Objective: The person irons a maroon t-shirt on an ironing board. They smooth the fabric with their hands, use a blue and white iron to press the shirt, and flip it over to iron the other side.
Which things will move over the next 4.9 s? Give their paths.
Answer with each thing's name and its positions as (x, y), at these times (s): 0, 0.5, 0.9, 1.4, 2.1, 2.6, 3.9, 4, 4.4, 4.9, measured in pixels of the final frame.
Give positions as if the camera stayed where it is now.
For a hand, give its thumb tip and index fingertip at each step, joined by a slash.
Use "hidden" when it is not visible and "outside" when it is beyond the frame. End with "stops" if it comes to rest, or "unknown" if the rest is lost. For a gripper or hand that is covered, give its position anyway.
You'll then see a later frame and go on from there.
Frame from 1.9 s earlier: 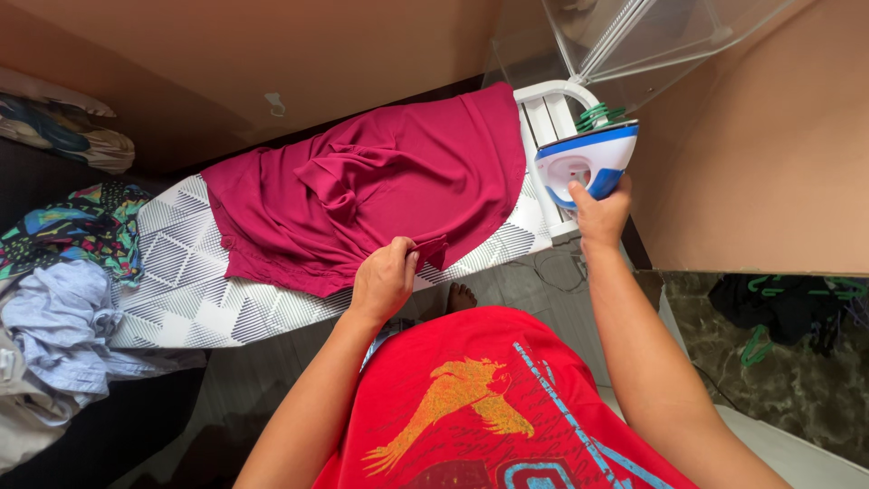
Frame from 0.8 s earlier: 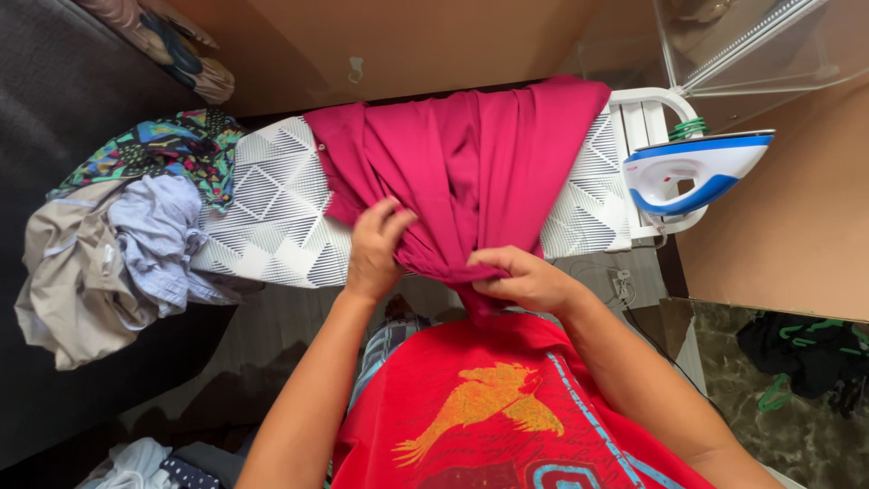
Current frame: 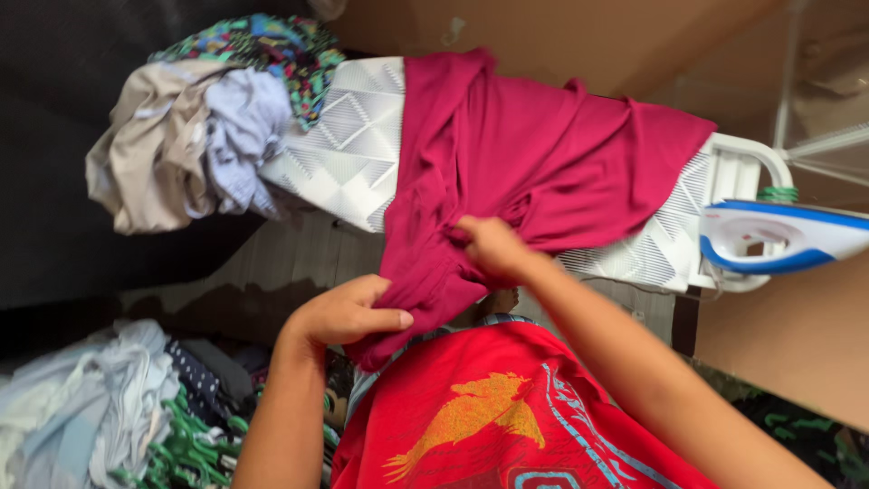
maroon shirt: (502, 177) (439, 240) (466, 199) (421, 293) (550, 252) (560, 245) (543, 211) (556, 210) (561, 226) (561, 226)
blue and white iron: (781, 238) (781, 238) (781, 238) (781, 238) (781, 238) (781, 238) (781, 238) (781, 238) (810, 261) (791, 179)
left hand: (407, 321)/(420, 319) (372, 271)/(374, 250) (421, 226)/(428, 213) (375, 303)/(382, 295) (452, 238)/(439, 235) (441, 216)/(444, 210) (453, 124)/(453, 102) (481, 127)/(480, 101) (564, 190)/(571, 165) (516, 187)/(514, 157)
right hand: (470, 249)/(450, 229) (422, 323)/(407, 307) (535, 237)/(527, 221) (480, 320)/(470, 307) (644, 244)/(631, 238) (683, 230)/(675, 221) (640, 234)/(667, 219) (659, 246)/(686, 235) (761, 282)/(793, 296) (758, 218)/(774, 198)

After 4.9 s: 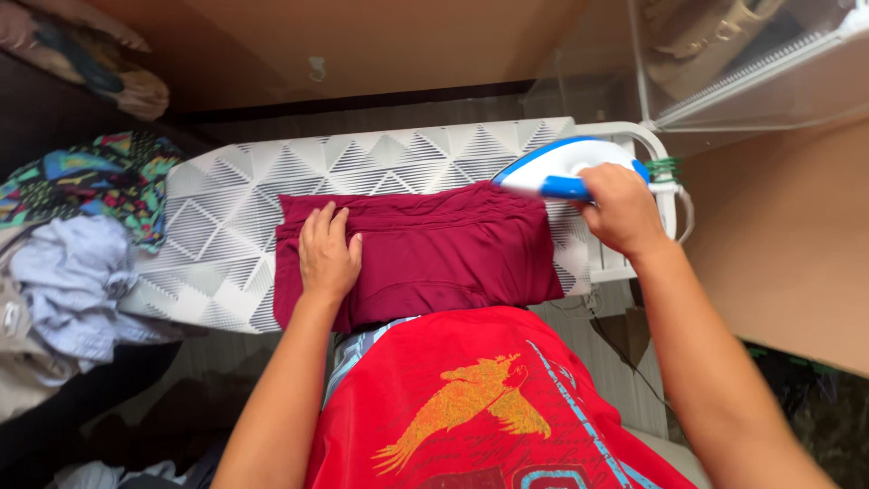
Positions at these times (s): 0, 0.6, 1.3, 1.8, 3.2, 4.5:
blue and white iron: (570, 170) (529, 186) (465, 201) (394, 213) (328, 216) (331, 214)
left hand: (360, 237)/(344, 210) (354, 243)/(329, 213) (317, 253)/(289, 239) (309, 262)/(290, 258) (287, 268)/(275, 254) (287, 269)/(277, 253)
right hand: (577, 199)/(581, 179) (528, 196)/(524, 185) (467, 204)/(466, 194) (394, 208)/(395, 200) (335, 213)/(330, 205) (329, 209)/(326, 203)

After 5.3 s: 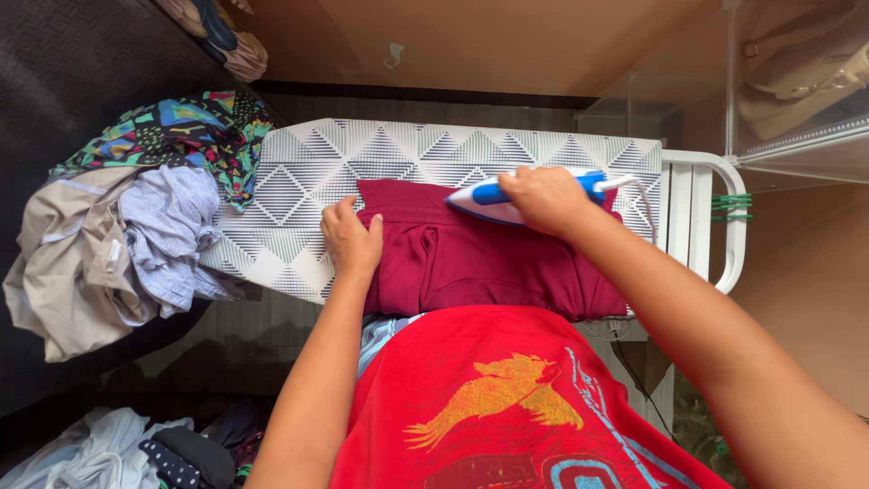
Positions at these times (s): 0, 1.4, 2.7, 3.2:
blue and white iron: (527, 197) (457, 198) (635, 205) (650, 211)
left hand: (379, 219)/(353, 200) (371, 228)/(356, 212) (447, 239)/(431, 200) (415, 234)/(386, 206)
right hand: (515, 197)/(513, 187) (440, 191)/(440, 185) (626, 207)/(624, 193) (622, 224)/(630, 203)

